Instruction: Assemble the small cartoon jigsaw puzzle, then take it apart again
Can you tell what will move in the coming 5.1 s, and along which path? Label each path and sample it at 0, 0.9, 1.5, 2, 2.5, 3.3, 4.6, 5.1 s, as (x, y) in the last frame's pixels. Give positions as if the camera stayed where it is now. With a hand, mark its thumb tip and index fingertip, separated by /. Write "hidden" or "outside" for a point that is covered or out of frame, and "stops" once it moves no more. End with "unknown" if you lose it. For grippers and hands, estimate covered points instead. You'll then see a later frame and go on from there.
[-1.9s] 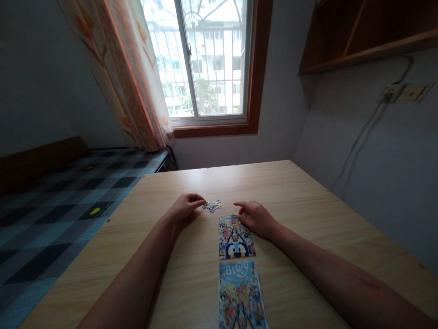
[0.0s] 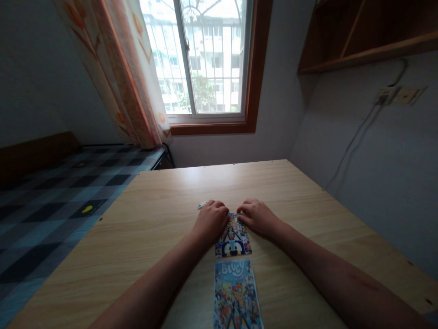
left hand: (230, 218)/(230, 217) (230, 212)/(230, 215) (224, 208)/(229, 205) (228, 214)/(232, 215) (233, 222)/(237, 216) (207, 199)/(211, 193) (209, 202)/(214, 199) (211, 206)/(213, 207)
right hand: (239, 217)/(238, 215) (238, 214)/(235, 214) (236, 210)/(231, 210) (249, 206)/(241, 208) (240, 210)/(241, 212) (236, 209)/(230, 209) stops

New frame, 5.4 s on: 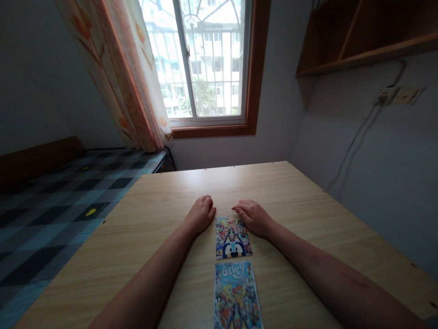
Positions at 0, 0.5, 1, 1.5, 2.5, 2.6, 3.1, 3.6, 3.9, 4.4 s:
left hand: (215, 207)/(213, 209) (215, 206)/(220, 205) (222, 218)/(222, 224) (221, 220)/(223, 221) (219, 211)/(222, 211) (214, 207)/(217, 206) (208, 202)/(212, 202) (205, 199)/(206, 200) (204, 199)/(205, 198) (204, 197)/(207, 196)
right hand: (236, 209)/(232, 211) (233, 219)/(231, 217) (236, 224)/(239, 220) (239, 227)/(239, 221) (240, 225)/(240, 221) (240, 225)/(240, 220) (243, 222)/(242, 219) (242, 219)/(240, 220) (242, 216)/(240, 218) (242, 211)/(239, 213)

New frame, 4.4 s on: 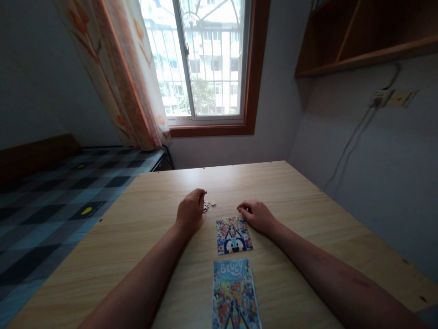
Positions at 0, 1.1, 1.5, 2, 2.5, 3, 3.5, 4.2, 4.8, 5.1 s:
small jigsaw piece: hidden hidden hidden hidden hidden hidden hidden hidden (227, 220) (218, 208)
left hand: (203, 195)/(205, 194) (183, 195)/(190, 192) (195, 197)/(200, 195) (235, 216)/(232, 211) (194, 196)/(196, 197) (187, 198)/(196, 194) (224, 219)/(228, 216) (223, 222)/(226, 219) (222, 219)/(224, 220) (216, 208)/(216, 209)
right hand: (240, 209)/(237, 211) (239, 206)/(235, 206) (240, 205)/(236, 201) (233, 211)/(229, 201) (240, 212)/(235, 213) (239, 213)/(233, 214) (234, 222)/(233, 219) (235, 224)/(231, 220) (233, 221)/(231, 222) (233, 218)/(232, 221)

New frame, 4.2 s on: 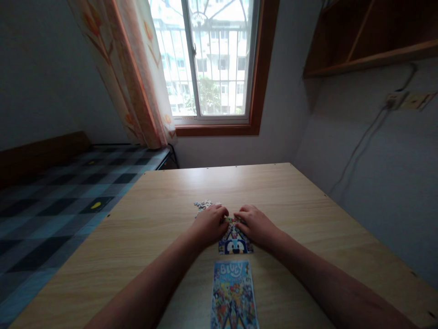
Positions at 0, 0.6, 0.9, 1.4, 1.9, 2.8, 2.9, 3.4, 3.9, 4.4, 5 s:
small jigsaw piece: hidden (229, 221) (220, 208) (205, 204) hidden hidden hidden hidden hidden hidden hidden
left hand: (225, 222)/(228, 219) (224, 219)/(226, 220) (218, 208)/(219, 209) (206, 202)/(207, 204) (214, 201)/(214, 201) (206, 200)/(208, 198) (206, 202)/(209, 198) (216, 209)/(225, 207) (232, 228)/(232, 227) (232, 225)/(231, 225) (227, 222)/(230, 224)
right hand: (236, 225)/(233, 220) (235, 221)/(233, 222) (235, 219)/(234, 221) (237, 216)/(236, 220) (237, 214)/(237, 217) (239, 222)/(237, 221) (238, 225)/(240, 225) (236, 226)/(238, 222) (241, 218)/(239, 219) (240, 219)/(240, 220) (241, 215)/(240, 215)

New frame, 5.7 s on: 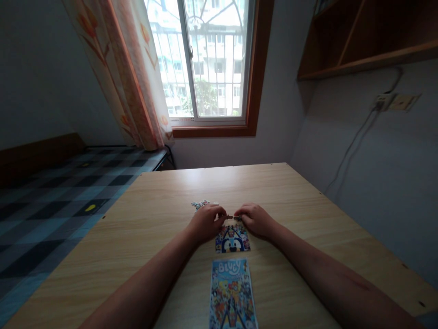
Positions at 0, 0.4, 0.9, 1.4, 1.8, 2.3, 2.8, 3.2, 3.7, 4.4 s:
left hand: (223, 217)/(225, 221) (224, 216)/(225, 220) (223, 213)/(224, 218) (203, 199)/(206, 199) (199, 199)/(203, 198) (232, 218)/(235, 211) (229, 215)/(230, 213) (226, 211)/(225, 213) (206, 200)/(206, 202) (232, 215)/(234, 210)
right hand: (243, 216)/(234, 219) (237, 220)/(234, 221) (235, 216)/(233, 218) (238, 213)/(235, 215) (238, 213)/(235, 214) (233, 215)/(231, 217) (234, 215)/(228, 213) (235, 213)/(231, 210) (237, 212)/(234, 210) (233, 213)/(232, 209)

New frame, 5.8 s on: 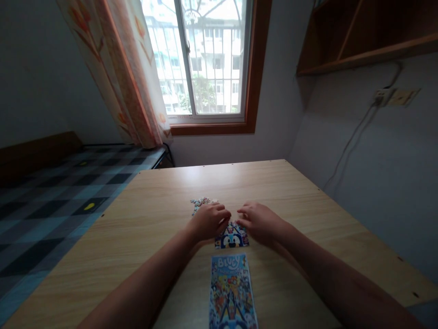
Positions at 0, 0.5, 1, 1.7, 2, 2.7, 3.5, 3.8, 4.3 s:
small cluster of jigsaw pieces: hidden hidden hidden (236, 224) (236, 225) (233, 223) (236, 215) stops
right hand: (237, 221)/(238, 219) (239, 236)/(242, 232) (240, 236)/(235, 222) (242, 229)/(236, 223) (241, 228)/(235, 224) (242, 226)/(239, 225) (240, 215)/(240, 215) (243, 214)/(235, 209) (248, 207)/(238, 202)

